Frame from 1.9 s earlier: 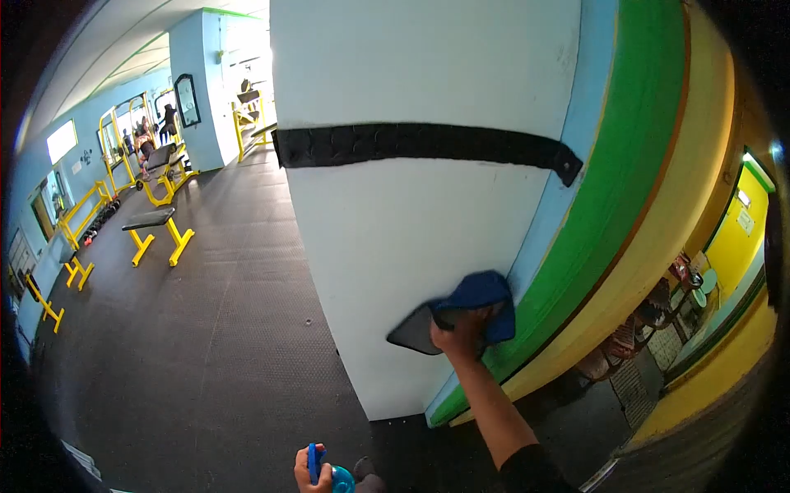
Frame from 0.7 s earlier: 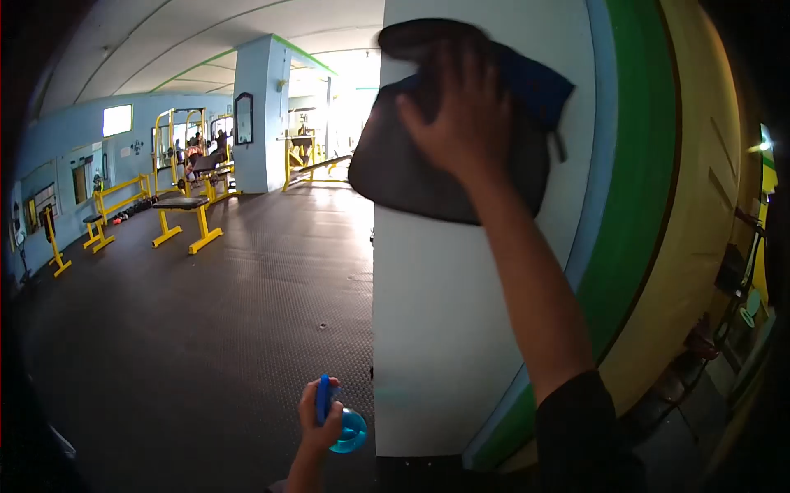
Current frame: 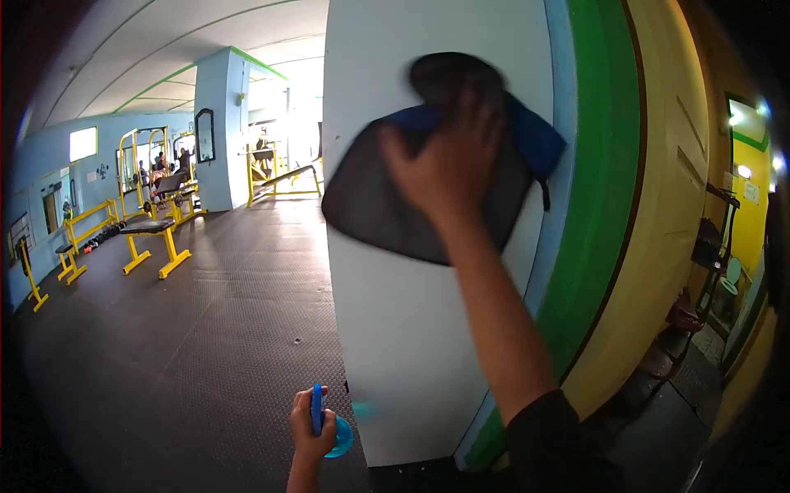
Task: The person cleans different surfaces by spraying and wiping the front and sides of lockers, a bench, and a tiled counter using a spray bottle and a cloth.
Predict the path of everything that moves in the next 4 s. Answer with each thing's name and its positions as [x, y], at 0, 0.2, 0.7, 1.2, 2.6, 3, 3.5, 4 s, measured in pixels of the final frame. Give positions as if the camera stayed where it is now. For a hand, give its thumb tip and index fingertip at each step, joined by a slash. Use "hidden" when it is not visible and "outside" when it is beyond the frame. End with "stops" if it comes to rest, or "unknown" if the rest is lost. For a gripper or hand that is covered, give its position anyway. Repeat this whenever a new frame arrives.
blue spray bottle: [331, 428] [336, 430] [329, 439] [327, 444] [337, 446] [335, 447] [324, 441] [328, 433]
blue and gray cloth: [444, 160] [355, 251] [489, 292] [450, 377] [425, 444] [401, 432] [455, 446] [414, 452]
left hand: [328, 414]/[321, 392] [331, 415]/[326, 393] [325, 424]/[322, 402] [323, 431]/[319, 407] [335, 435]/[324, 410] [333, 436]/[322, 411] [325, 435]/[315, 412] [330, 430]/[319, 409]
right hand: [391, 140]/[454, 88] [310, 262]/[335, 200] [435, 279]/[489, 242] [433, 386]/[432, 355] [404, 441]/[399, 423] [392, 434]/[386, 423] [442, 454]/[438, 446] [393, 458]/[391, 454]

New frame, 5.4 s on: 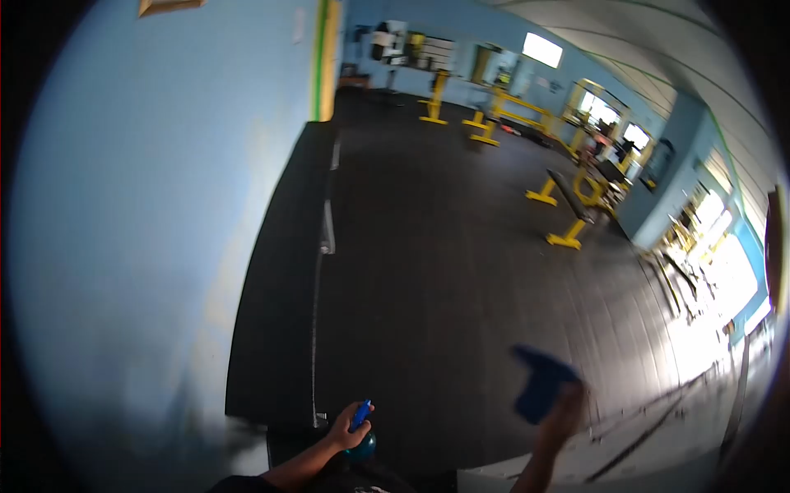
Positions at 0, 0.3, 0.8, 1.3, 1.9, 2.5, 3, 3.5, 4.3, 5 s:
blue spray bottle: [362, 434] [317, 393] [298, 447] [304, 445] [302, 374] [320, 267] [320, 216] [323, 177] [337, 138] [339, 123]
blue and gray cloth: [543, 385] [438, 417] [420, 376] [342, 343] [373, 332] [432, 248] [397, 219] [388, 174] [384, 129] [379, 118]
left hand: [369, 425]/[369, 408] [320, 384]/[314, 371] [291, 441]/[277, 437] [299, 437]/[293, 435] [298, 362]/[288, 361] [318, 255]/[313, 255] [320, 205]/[316, 206] [325, 171]/[322, 171] [336, 135]/[333, 135] [337, 120]/[335, 120]
right hand: [546, 398]/[548, 393] [445, 394]/[448, 396] [410, 371]/[417, 371] [369, 334]/[378, 334] [399, 312]/[406, 316] [444, 244]/[446, 248] [414, 205]/[416, 210] [398, 170]/[400, 174] [394, 126]/[395, 130] [389, 113]/[390, 115]

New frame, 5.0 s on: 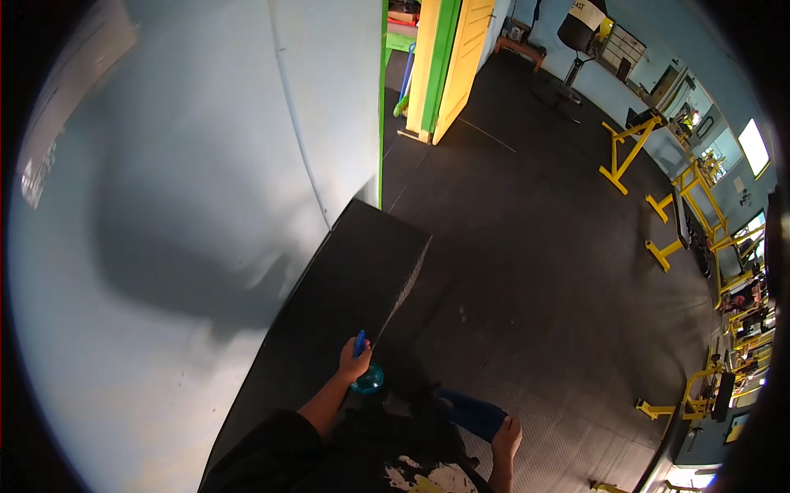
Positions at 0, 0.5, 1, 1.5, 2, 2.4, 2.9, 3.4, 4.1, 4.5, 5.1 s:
blue spray bottle: [365, 369] [421, 294] [452, 237] [462, 220] [505, 180] [554, 220] [539, 359] outside outside outside hidden
blue and gray cloth: [472, 414] [530, 316] [544, 195] [531, 153] [499, 132] [515, 207] [528, 373] outside outside outside hidden
left hand: [369, 347]/[367, 341] [419, 277]/[414, 270] [440, 224]/[431, 221] [446, 213]/[442, 218] [500, 179]/[486, 176] [544, 219]/[532, 215] [537, 363]/[524, 380] outside outside outside unknown
right hand: [505, 416]/[503, 418] [549, 309]/[546, 312] [548, 201]/[546, 205] [550, 138]/[549, 144] [498, 129]/[491, 134] [538, 202]/[529, 217] [510, 374]/[504, 383] outside outside unknown

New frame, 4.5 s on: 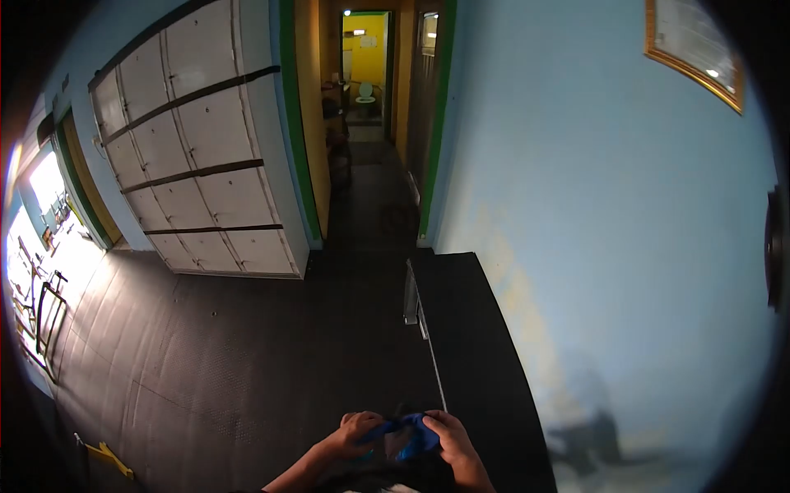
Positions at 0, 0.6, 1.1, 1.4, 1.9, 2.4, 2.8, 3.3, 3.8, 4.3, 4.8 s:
blue spray bottle: [368, 445] [379, 270] [389, 233] [401, 255] [394, 255] [384, 255] [383, 252] [389, 253] [406, 275] [406, 279] [421, 256]
blue and gray cloth: [406, 438] [409, 249] [414, 218] [428, 249] [451, 290] [425, 281] [447, 288] [432, 262] [441, 297] [440, 282] [455, 258]
left hand: [374, 450]/[386, 426] [384, 272]/[386, 250] [400, 236]/[407, 227] [411, 259]/[419, 251] [400, 256]/[406, 251] [390, 257]/[395, 253] [389, 256]/[394, 251] [391, 258]/[396, 251] [411, 280]/[421, 277] [414, 286]/[427, 281] [421, 259]/[438, 255]
right hand: [425, 418]/[420, 417] [425, 237]/[424, 239] [439, 217]/[440, 218] [432, 252]/[440, 258] [436, 288]/[447, 292] [420, 289]/[413, 275] [435, 287]/[437, 290] [424, 265]/[432, 261] [435, 301]/[444, 299] [433, 288]/[441, 282] [472, 266]/[485, 257]

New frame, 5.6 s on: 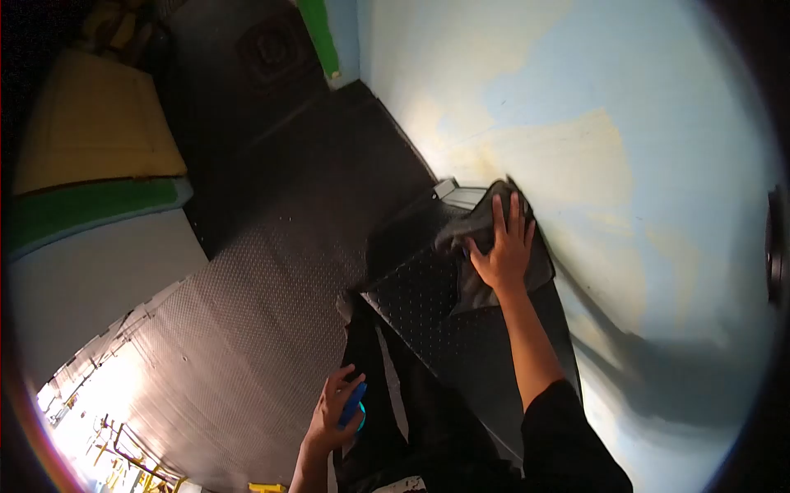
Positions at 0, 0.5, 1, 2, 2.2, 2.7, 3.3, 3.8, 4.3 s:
blue spray bottle: [353, 408] [371, 393] [384, 398] [402, 432] [411, 433] [436, 428] [462, 443] [476, 451] [485, 454]
blue and gray cloth: [496, 250] [496, 299] [504, 316] [452, 348] [529, 335] [505, 376] [509, 396] [495, 407] [510, 411]
left hand: [359, 413]/[361, 378] [372, 394]/[374, 362] [379, 394]/[386, 369] [399, 425]/[402, 412] [408, 426]/[410, 415] [430, 421]/[437, 411] [456, 436]/[462, 428] [469, 447]/[476, 441] [478, 449]/[485, 444]
right hand: [467, 237]/[496, 197] [477, 297]/[492, 266] [475, 329]/[496, 291] [421, 374]/[428, 344] [505, 335]/[531, 306] [487, 388]/[506, 361] [494, 413]/[502, 390] [477, 424]/[485, 407] [487, 427]/[495, 413]

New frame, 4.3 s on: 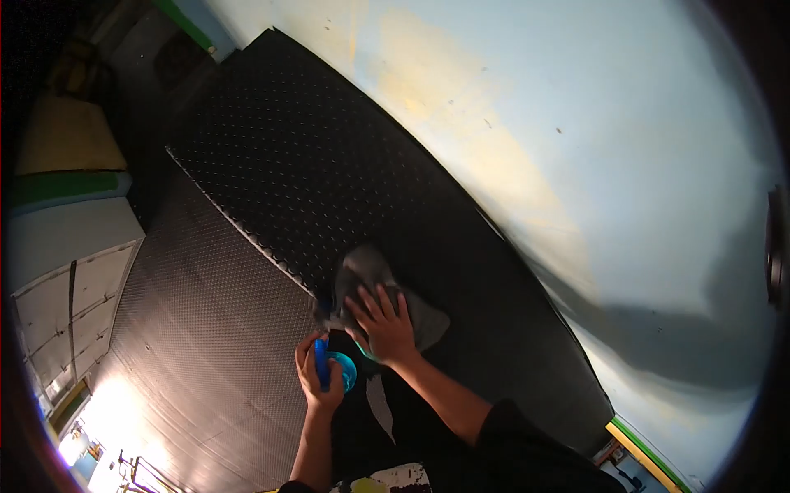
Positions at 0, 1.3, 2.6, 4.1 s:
blue spray bottle: [334, 370] [414, 428] [464, 443] [499, 455]
blue and gray cloth: [383, 304] [465, 365] [544, 360] [516, 411]
left hand: [329, 363]/[318, 343] [410, 420]/[403, 416] [457, 439]/[458, 432] [496, 451]/[496, 444]
right hand: [351, 333]/[350, 302] [457, 377]/[455, 353] [528, 365]/[542, 344] [505, 422]/[514, 405]

